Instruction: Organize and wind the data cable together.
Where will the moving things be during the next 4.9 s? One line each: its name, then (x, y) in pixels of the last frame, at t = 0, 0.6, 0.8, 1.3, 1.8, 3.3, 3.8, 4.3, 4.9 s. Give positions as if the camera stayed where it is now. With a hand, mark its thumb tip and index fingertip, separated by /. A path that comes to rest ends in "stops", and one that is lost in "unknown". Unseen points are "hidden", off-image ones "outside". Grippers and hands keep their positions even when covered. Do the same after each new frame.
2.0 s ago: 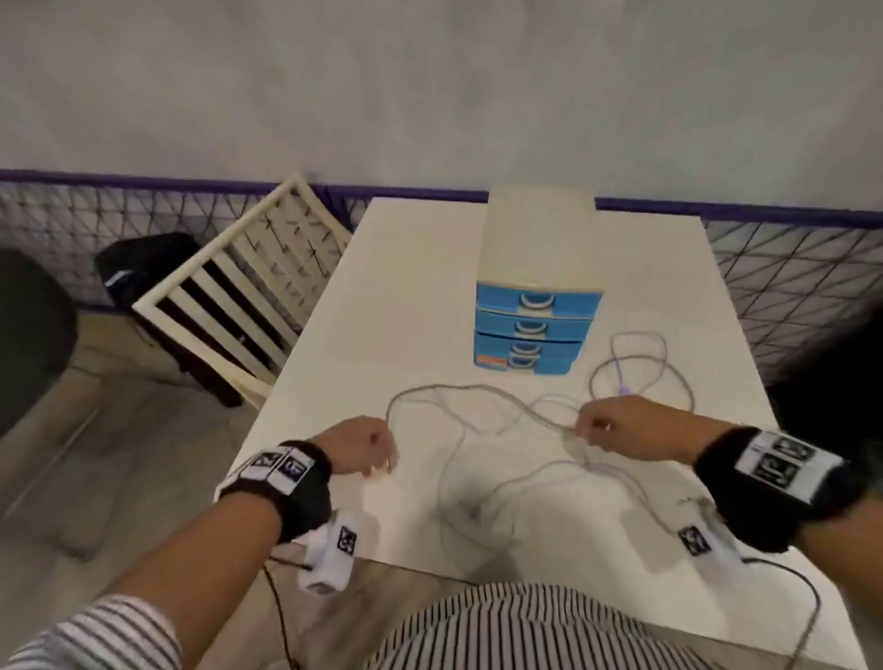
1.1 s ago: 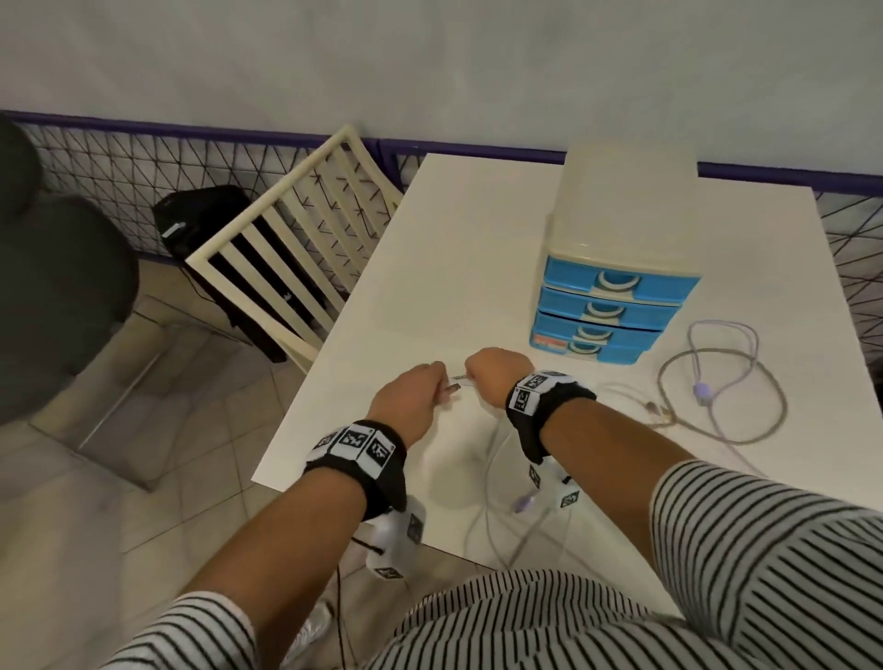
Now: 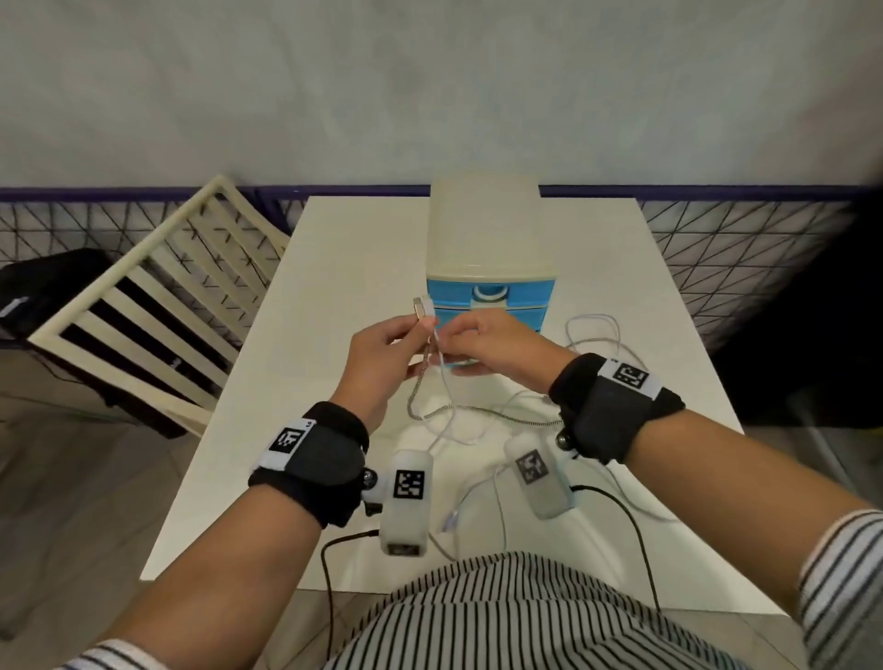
bunch of data cables: (462, 412) (465, 414) (467, 412) (492, 394) (493, 390) (531, 377) (524, 372) (511, 319) (522, 310)
left hand: (432, 320)/(440, 324) (416, 331)/(429, 332) (419, 326)/(428, 330) (478, 316)/(472, 317) (481, 307)/(477, 316) (483, 388)/(456, 417) (455, 359)/(434, 382) (477, 322)/(457, 355) (368, 402)/(361, 401)
right hand: (436, 339)/(433, 346) (439, 480)/(442, 469) (483, 369)/(482, 375) (489, 316)/(474, 318) (486, 293)/(472, 309) (631, 237)/(617, 261) (576, 264)/(566, 296) (536, 251)/(537, 289) (618, 223)/(611, 259)

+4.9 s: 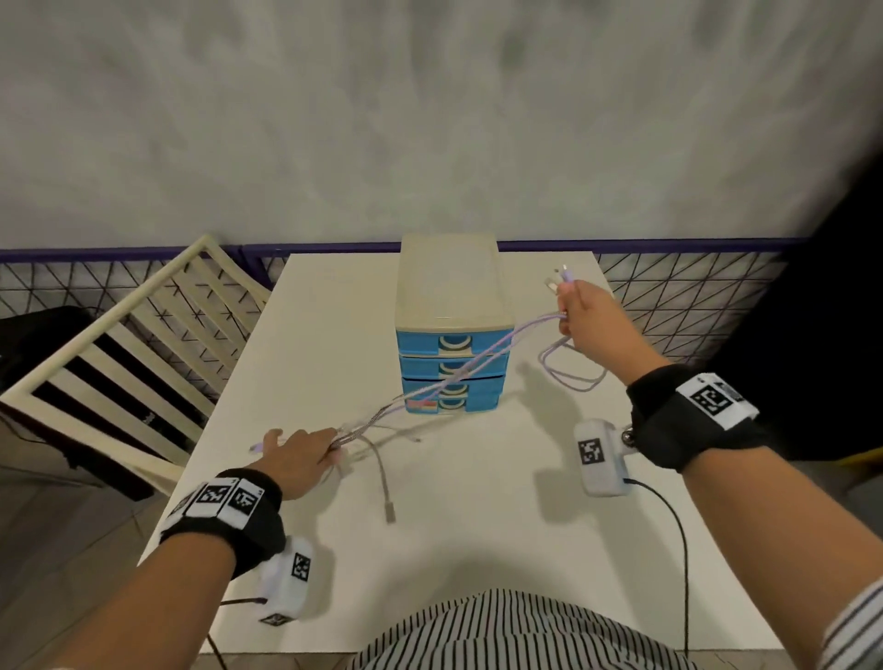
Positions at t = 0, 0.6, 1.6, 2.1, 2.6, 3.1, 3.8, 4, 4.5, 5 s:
bunch of data cables: (483, 356) (472, 375) (494, 388) (479, 392) (504, 370) (485, 389) (515, 375) (496, 387) (485, 424) (499, 373)
left hand: (341, 449)/(335, 449) (484, 393)/(455, 348) (472, 377)/(484, 374) (473, 381)/(459, 306) (474, 359)/(474, 386) (493, 375)/(500, 368) (478, 415)/(470, 432) (482, 414)/(453, 393) (476, 426)/(450, 310) (436, 365)/(428, 397)
right hand: (560, 279)/(557, 310) (471, 317)/(470, 352) (492, 326)/(473, 354) (465, 355)/(461, 391) (498, 333)/(493, 357) (469, 328)/(450, 372) (504, 303)/(503, 335) (471, 331)/(479, 365) (438, 381)/(440, 426) (476, 335)/(484, 361)

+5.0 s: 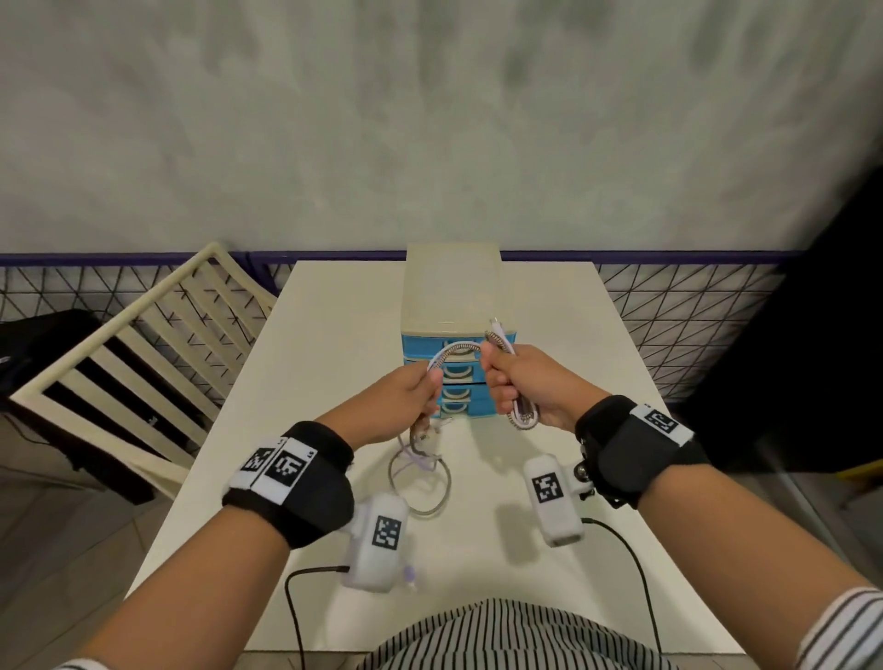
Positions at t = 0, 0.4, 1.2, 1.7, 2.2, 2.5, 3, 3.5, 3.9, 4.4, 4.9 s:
bunch of data cables: (502, 376) (483, 394) (512, 359) (505, 371) (490, 398) (494, 401) (493, 377) (490, 365) (532, 344) (499, 386) (487, 376)
left hand: (441, 368)/(433, 398) (479, 371)/(495, 366) (505, 386)/(482, 430) (477, 396)/(468, 396) (480, 419)/(464, 346) (491, 419)/(468, 321) (464, 356)/(464, 382) (490, 376)/(485, 379) (495, 394)/(491, 433) (448, 400)/(471, 412) (467, 406)/(479, 397)
right hand: (480, 338)/(487, 364) (446, 320)/(446, 381) (514, 295)/(502, 327) (474, 323)/(480, 349) (451, 363)/(438, 380) (447, 380)/(433, 392) (464, 321)/(474, 362) (458, 324)/(462, 342) (524, 280)/(523, 308) (455, 380)/(437, 373) (446, 347)/(444, 361)

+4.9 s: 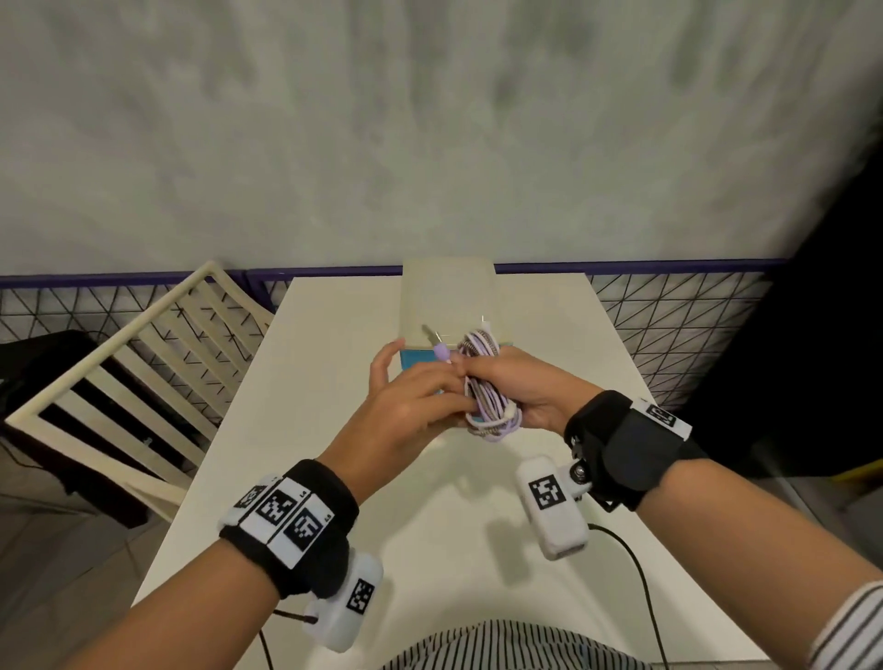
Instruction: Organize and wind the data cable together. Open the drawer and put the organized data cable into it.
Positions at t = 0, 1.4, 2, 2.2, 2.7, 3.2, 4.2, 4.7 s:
bunch of data cables: (486, 387) (466, 394) (462, 364) (461, 359) (488, 339) (458, 371) (443, 364) (439, 367)
blue plastic drawer: (448, 358) (448, 358) (448, 358) (450, 357) (456, 387) (450, 394) stops
left hand: (467, 418)/(478, 408) (461, 406)/(452, 407) (377, 367)/(416, 327) (375, 359)/(423, 335) (392, 372)/(412, 395) (397, 380)/(417, 401) (410, 388)/(416, 405) (432, 397)/(425, 391)
right hand: (444, 360)/(443, 373) (488, 401)/(482, 387) (487, 371)/(471, 367) (482, 375)/(464, 371) (496, 377)/(502, 384) (494, 382)/(499, 375) (431, 373)/(468, 375) (424, 372)/(489, 359)

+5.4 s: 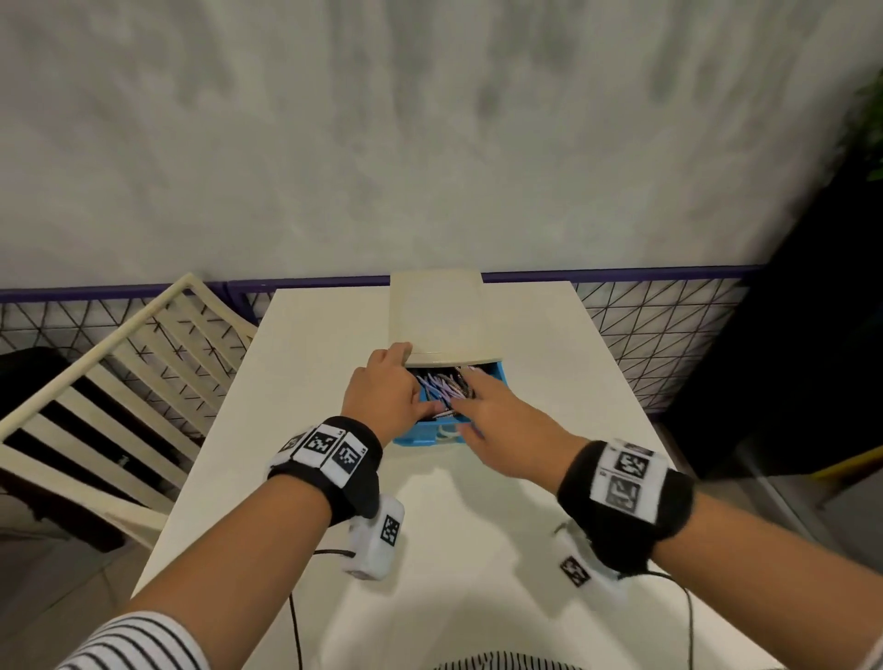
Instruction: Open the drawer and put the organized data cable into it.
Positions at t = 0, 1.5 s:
blue plastic drawer: (448, 414) (444, 376)
left hand: (442, 406)/(410, 415) (388, 387)/(404, 379)
right hand: (457, 421)/(451, 400) (473, 381)/(470, 369)

